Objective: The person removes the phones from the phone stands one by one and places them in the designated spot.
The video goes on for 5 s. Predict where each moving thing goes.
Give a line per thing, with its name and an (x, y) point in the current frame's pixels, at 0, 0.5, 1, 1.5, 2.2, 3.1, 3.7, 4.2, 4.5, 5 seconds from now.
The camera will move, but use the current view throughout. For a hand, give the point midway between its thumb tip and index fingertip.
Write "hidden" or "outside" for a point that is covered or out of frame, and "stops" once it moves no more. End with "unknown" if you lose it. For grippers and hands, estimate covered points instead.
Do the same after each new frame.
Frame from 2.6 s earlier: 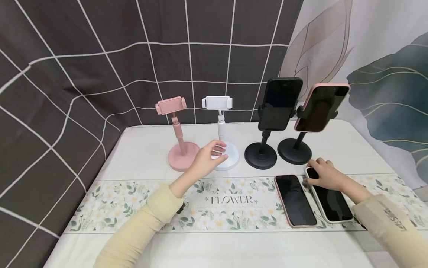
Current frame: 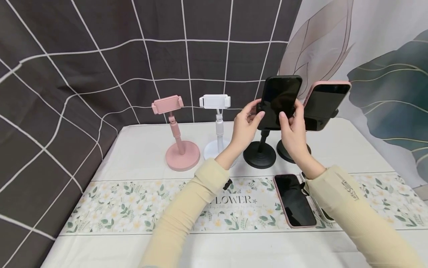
black phone: (279, 103) (276, 103) (265, 113) (253, 126) (239, 139) (233, 138) (236, 140) (236, 139) (237, 140) (241, 141)
black phone stand: (263, 138) (264, 139) (256, 150) (241, 164) (234, 171) stops
left hand: (266, 105) (263, 106) (251, 116) (238, 130) (223, 140) (223, 135) (224, 143) (225, 146) (226, 147) (228, 153)
right hand: (289, 105) (285, 108) (276, 119) (262, 132) (253, 138) (218, 114) (225, 116) (228, 116) (229, 116) (232, 120)

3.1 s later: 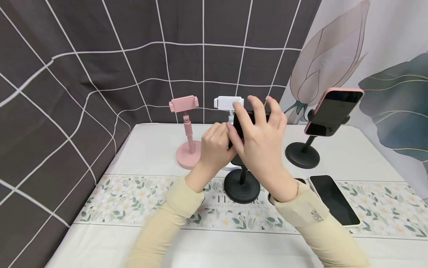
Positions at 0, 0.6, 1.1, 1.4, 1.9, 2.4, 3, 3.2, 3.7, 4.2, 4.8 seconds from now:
black phone: (248, 137) (251, 138) (252, 138) (253, 138) (257, 139) (255, 140) (255, 141) (254, 141) (255, 143) (270, 156) (298, 175)
left hand: (238, 134) (238, 142) (239, 145) (240, 146) (241, 152) (239, 151) (240, 148) stops
right hand: (236, 113) (242, 115) (245, 116) (245, 116) (249, 120) (252, 121) (253, 122) (253, 121) (254, 121) (270, 149) (294, 172)

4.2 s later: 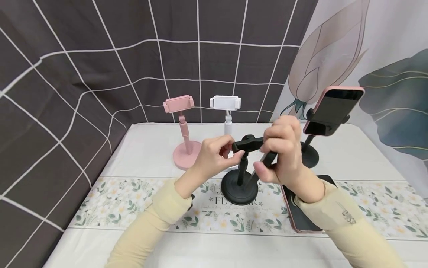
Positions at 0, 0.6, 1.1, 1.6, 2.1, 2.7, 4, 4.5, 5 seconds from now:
black phone: (266, 162) (297, 183) (323, 170) (366, 185) (386, 195) (375, 206) (366, 206) (373, 206) (373, 206)
black phone stand: (243, 167) (243, 167) (243, 167) (242, 168) (243, 167) (243, 166) (243, 166) (243, 166) (250, 162)
left hand: (239, 152) (238, 150) (241, 150) (241, 150) (241, 151) (240, 151) (240, 151) (245, 152) (258, 138)
right hand: (266, 154) (292, 178) (316, 152) (342, 147) (355, 165) (348, 177) (342, 181) (349, 170) (330, 169)

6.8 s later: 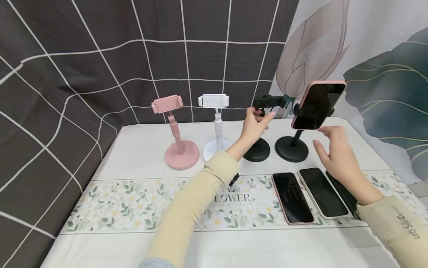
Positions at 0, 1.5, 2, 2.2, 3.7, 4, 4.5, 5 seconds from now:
black phone stand: (261, 127) (256, 113) stops
pink-cased phone: (318, 106) (320, 105) (326, 105) (311, 114) (242, 148) (241, 149) stops
black phone stand: (298, 135) (299, 137) (296, 141) (285, 151) (238, 174) stops
left hand: (271, 112) (306, 105) (304, 108) (292, 117) (230, 153) (229, 154) (228, 153) (227, 157)
right hand: (323, 134) (334, 105) (342, 108) (332, 117) (265, 150) (265, 141) (228, 131) (225, 133)

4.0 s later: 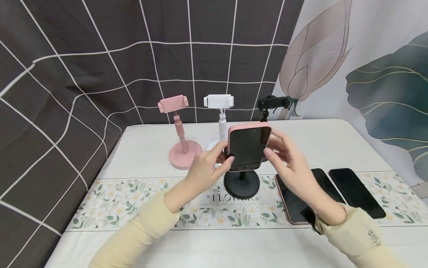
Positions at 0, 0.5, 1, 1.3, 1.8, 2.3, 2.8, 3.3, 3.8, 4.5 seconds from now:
pink-cased phone: (247, 147) (245, 148) (247, 148) (247, 149) (247, 148) (245, 151) (245, 156) (244, 156) (245, 160) (254, 181)
right hand: (270, 140) (235, 130) (231, 132) (233, 132) (236, 132) (241, 140) (241, 143) (239, 144) (235, 148) (247, 195)

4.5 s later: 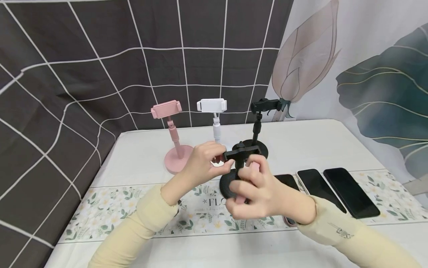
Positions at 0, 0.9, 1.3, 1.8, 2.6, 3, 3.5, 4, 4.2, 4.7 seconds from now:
pink-cased phone: (247, 185) (340, 146) (368, 167) (389, 189) (385, 190) (380, 191) (375, 189) (369, 181) stops
left hand: (229, 162) (228, 164) (228, 165) (229, 166) (229, 166) (228, 165) (228, 164) (229, 164) (229, 165) (219, 164)
right hand: (241, 199) (330, 131) (351, 149) (364, 167) (364, 169) (358, 171) (356, 167) (313, 142) (277, 149) (243, 158)

